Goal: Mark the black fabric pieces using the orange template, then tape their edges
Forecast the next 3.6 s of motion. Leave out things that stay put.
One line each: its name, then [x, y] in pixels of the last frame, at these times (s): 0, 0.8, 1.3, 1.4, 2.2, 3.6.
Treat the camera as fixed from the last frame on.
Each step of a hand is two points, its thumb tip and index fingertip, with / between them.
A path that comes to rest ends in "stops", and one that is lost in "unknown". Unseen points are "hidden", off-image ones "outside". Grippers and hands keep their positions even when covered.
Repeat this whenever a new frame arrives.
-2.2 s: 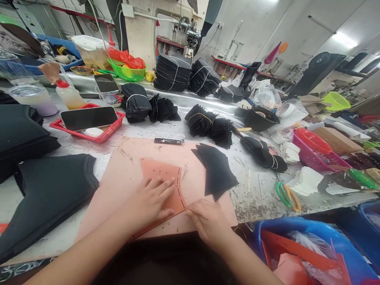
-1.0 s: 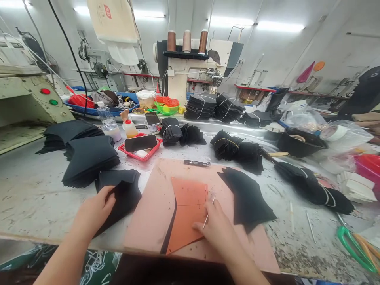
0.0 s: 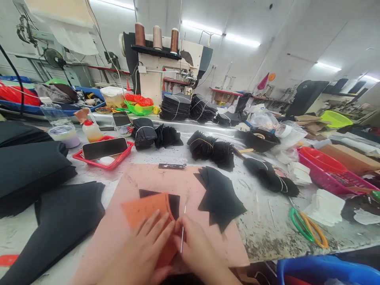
orange template: [151, 222] [162, 219] stops
thin silver marking pen: [183, 230] [199, 262] [196, 257] [195, 249] [188, 202] [189, 214]
left hand: [170, 262]/[177, 225] [170, 253]/[176, 227] [168, 249]/[176, 226] [168, 249]/[176, 227] [174, 254]/[176, 229] [174, 253]/[177, 228]
right hand: [176, 233]/[177, 234] [191, 246]/[188, 254] [194, 239]/[185, 242] [197, 226]/[186, 222] [181, 203]/[180, 211] [182, 215]/[180, 224]

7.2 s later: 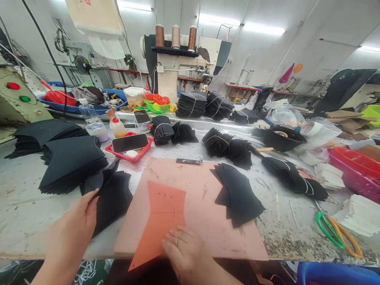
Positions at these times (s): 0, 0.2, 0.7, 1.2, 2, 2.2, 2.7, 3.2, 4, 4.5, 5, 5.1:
orange template: [161, 220] [160, 223] [198, 198] [175, 207] [177, 205] stops
thin silver marking pen: [176, 241] [179, 236] [232, 203] [181, 227] [216, 239] [216, 241] [219, 226] [201, 197] [200, 190] [200, 179] [202, 202] [204, 204]
black fabric piece: [102, 184] [149, 182] [154, 185] [170, 194] [197, 208] [197, 208] hidden hidden hidden hidden hidden hidden
black fabric piece: [102, 184] [149, 182] [153, 185] [148, 191] stops
left hand: [97, 197]/[98, 193] [137, 204]/[148, 193] [151, 209]/[159, 200] [166, 238]/[181, 229] [189, 237]/[194, 216] [189, 235]/[194, 214] [189, 234]/[195, 215] [190, 232]/[195, 212] [193, 233]/[194, 216] stops
right hand: [171, 249]/[162, 238] [167, 251]/[161, 235] [218, 209]/[208, 205] [176, 241]/[165, 229] [205, 226]/[199, 230] [207, 226]/[200, 230] [212, 221]/[202, 216] [195, 198]/[196, 207] [192, 190]/[194, 199] [193, 179]/[195, 187] [196, 201]/[198, 214] [197, 203]/[198, 216]

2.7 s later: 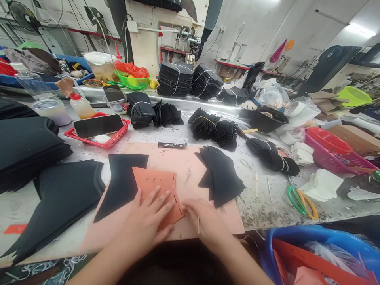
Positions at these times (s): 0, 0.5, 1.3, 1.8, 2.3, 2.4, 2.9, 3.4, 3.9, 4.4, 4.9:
orange template: [156, 194] [155, 193] [154, 193] [155, 192] [155, 193] [155, 192] [155, 193] [122, 188] [116, 177] [123, 177] [125, 177]
thin silver marking pen: [198, 212] [181, 184] [179, 177] [180, 166] [182, 190] [184, 192] [192, 200] [182, 207] [172, 210] [189, 202] [245, 170]
black fabric piece: hidden hidden hidden hidden hidden hidden hidden [153, 202] [147, 206] [164, 198] [220, 177]
left hand: [168, 222]/[174, 202] [169, 220]/[174, 200] [172, 221]/[174, 203] [172, 220]/[174, 203] [172, 220]/[174, 201] [172, 220]/[175, 201] [170, 226]/[173, 203] [115, 213]/[130, 193] [133, 196]/[136, 182] [137, 194]/[141, 180] [139, 195]/[141, 181]
right hand: [191, 208]/[182, 204] [174, 187]/[175, 195] [171, 178]/[173, 187] [173, 166]/[175, 174] [175, 189]/[177, 202] [176, 191]/[177, 204] [182, 196]/[179, 206] [174, 205]/[175, 206] [167, 210]/[167, 212] [185, 195]/[188, 198] [235, 169]/[235, 169]

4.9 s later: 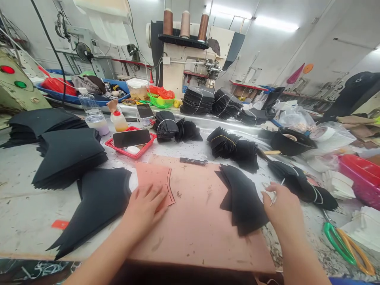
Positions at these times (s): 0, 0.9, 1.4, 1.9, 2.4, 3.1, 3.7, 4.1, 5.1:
orange template: [153, 184] [152, 184] [152, 184] [153, 184] [152, 184] [152, 184] [209, 184] [264, 189] [187, 208]
thin silver marking pen: [276, 194] [172, 174] [173, 165] [174, 161] [173, 176] [173, 183] [237, 194] [301, 206] [226, 223]
black fabric piece: hidden hidden hidden hidden hidden hidden hidden [237, 185] [248, 193]
black fabric piece: hidden hidden hidden hidden hidden hidden [103, 194] [117, 168] [207, 207]
black fabric piece: hidden hidden hidden hidden hidden hidden hidden [117, 168] [160, 183]
small bunch of black fabric pieces: hidden hidden hidden hidden hidden hidden [101, 198] [117, 172] [158, 185]
left hand: [164, 204]/[166, 191] [164, 204]/[167, 189] [165, 204]/[167, 191] [165, 203]/[167, 191] [166, 204]/[168, 190] [166, 205]/[167, 192] [113, 217]/[113, 204] [112, 187]/[116, 174] [192, 245]/[203, 223]
right hand: [264, 191]/[263, 191] [167, 174]/[166, 181] [168, 165]/[167, 171] [169, 160]/[169, 166] [168, 178]/[166, 185] [170, 184]/[173, 188] [221, 184]/[230, 187] [276, 196]/[284, 201] [215, 230]/[217, 228]

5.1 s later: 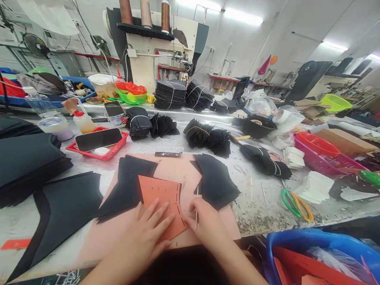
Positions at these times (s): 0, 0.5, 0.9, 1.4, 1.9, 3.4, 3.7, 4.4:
orange template: [160, 203] [163, 202] [163, 201] [162, 200] [162, 200] [163, 201] [162, 201] [146, 217]
thin silver marking pen: [197, 209] [195, 230] [202, 200] [187, 192] [190, 186] [187, 199] [191, 210] [181, 204]
black fabric piece: [180, 198] hidden hidden hidden hidden hidden hidden [170, 197]
left hand: [166, 237]/[176, 214] [162, 233]/[173, 214] [163, 233]/[173, 215] [162, 233]/[174, 214] [170, 235]/[174, 216] [169, 232]/[174, 215] [170, 231]/[174, 216] [151, 250]/[159, 230]
right hand: [187, 218]/[187, 215] [189, 227]/[185, 234] [194, 197]/[186, 204] [180, 193]/[177, 202] [182, 185]/[181, 194] [180, 200]/[179, 211] [181, 211]/[184, 223] [175, 199]/[181, 202]

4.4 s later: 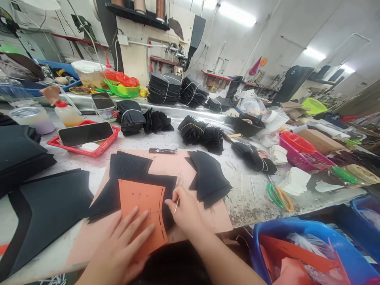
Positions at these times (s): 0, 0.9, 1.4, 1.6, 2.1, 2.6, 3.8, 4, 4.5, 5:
orange template: [141, 215] [148, 207] [151, 203] [155, 197] stops
thin silver marking pen: [178, 201] [142, 188] [193, 239] [189, 234] [190, 228] [181, 193] [183, 175] [183, 172] [182, 191] [184, 198]
black fabric piece: [166, 194] [210, 175] stops
black fabric piece: [120, 178] [120, 185] [171, 205] [173, 202] hidden hidden hidden hidden hidden hidden
right hand: [171, 197]/[178, 199] [142, 191]/[142, 197] [185, 230]/[176, 228] [179, 226]/[174, 225] [180, 220]/[175, 225] [172, 194]/[174, 203] [174, 176]/[176, 187] [174, 173]/[176, 182] [172, 193]/[173, 205] [178, 194]/[175, 202]

